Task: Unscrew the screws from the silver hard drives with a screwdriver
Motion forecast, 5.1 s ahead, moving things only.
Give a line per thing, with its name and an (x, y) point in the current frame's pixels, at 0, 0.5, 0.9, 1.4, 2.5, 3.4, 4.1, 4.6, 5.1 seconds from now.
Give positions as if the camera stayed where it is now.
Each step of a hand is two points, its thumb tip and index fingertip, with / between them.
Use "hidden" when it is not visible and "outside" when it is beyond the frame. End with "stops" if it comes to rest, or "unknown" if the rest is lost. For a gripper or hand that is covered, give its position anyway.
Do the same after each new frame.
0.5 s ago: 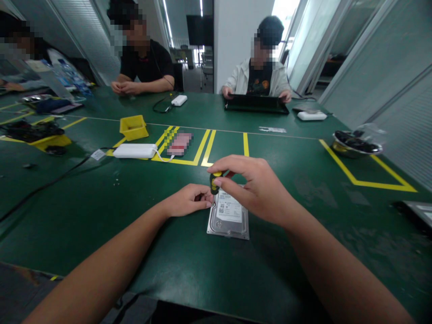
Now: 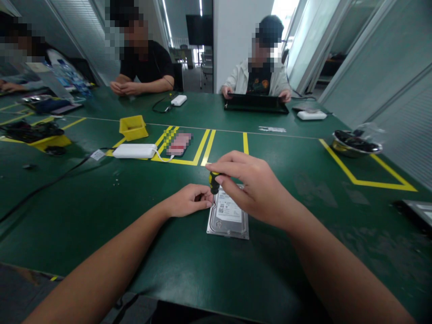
right hand: (221, 177)/(206, 171) (219, 175)/(210, 175) (214, 179)/(210, 176) (216, 178)/(210, 171) (220, 180)/(205, 177) (210, 180)/(211, 172) (220, 177)/(211, 177) (221, 175)/(210, 170) (220, 180)/(214, 182)

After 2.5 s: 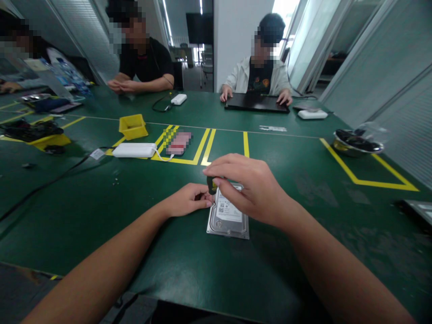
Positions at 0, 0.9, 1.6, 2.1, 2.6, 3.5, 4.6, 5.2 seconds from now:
right hand: (219, 180)/(205, 177) (209, 180)/(210, 172) (219, 176)/(210, 177) (221, 174)/(210, 170) (220, 180)/(214, 181) (213, 180)/(211, 174) (221, 176)/(210, 175) (223, 177)/(206, 174)

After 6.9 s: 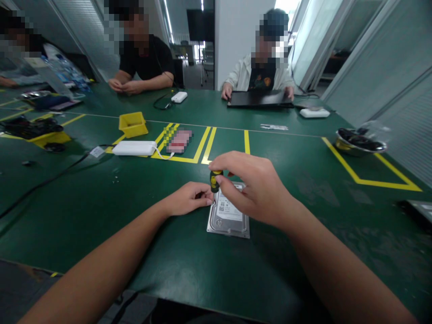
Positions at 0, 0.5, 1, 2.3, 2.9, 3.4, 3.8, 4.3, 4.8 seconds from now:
black and yellow screwdriver: (215, 182) (216, 181) (218, 181) (235, 179) (253, 171) (254, 171) stops
right hand: (221, 178)/(211, 174) (215, 178)/(214, 174) (211, 178)/(217, 174) (221, 161)/(228, 169) (244, 142)/(250, 155) (246, 140)/(251, 154) (242, 161)/(244, 147) (244, 154)/(244, 145) (243, 155)/(243, 148)

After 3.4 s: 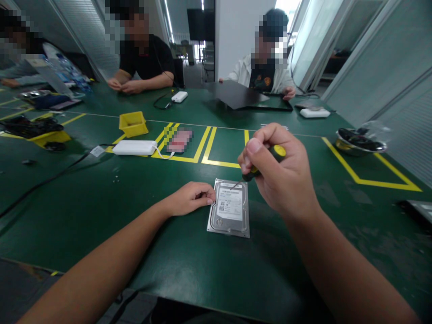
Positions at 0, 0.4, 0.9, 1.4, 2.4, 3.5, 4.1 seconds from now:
right hand: (247, 139)/(252, 153) (243, 160)/(245, 146) (245, 153)/(245, 144) stops

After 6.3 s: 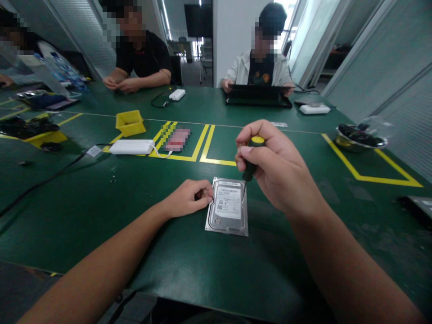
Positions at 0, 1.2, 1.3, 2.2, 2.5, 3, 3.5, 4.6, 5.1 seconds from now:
black and yellow screwdriver: (250, 166) (227, 194) (224, 194) (223, 192) (220, 192) (217, 192) (217, 190) (248, 163) (251, 158)
left hand: (211, 200)/(211, 199) (210, 195)/(206, 200) (209, 193)/(206, 199) (207, 187)/(206, 194) (207, 185)/(207, 189) (206, 187)/(206, 188) (205, 187)/(204, 188) (211, 201)/(210, 204) (212, 200)/(212, 203)
right hand: (243, 151)/(241, 143) (220, 193)/(218, 196) (217, 193)/(216, 195) (209, 190)/(211, 192) (209, 187)/(211, 188) (210, 187)/(210, 189) (210, 186)/(210, 186) (237, 160)/(236, 165) (244, 162)/(231, 149)

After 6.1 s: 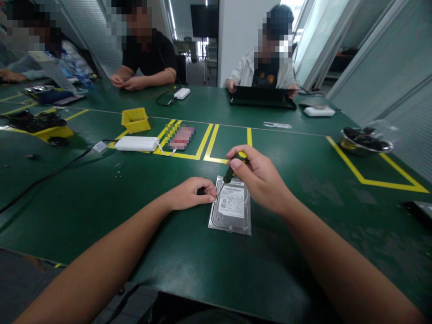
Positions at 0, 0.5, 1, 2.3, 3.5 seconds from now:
right hand: (231, 160)/(227, 158) (228, 162)/(225, 160) (226, 167)/(227, 154) (225, 174)/(222, 163) (229, 174)/(225, 165)

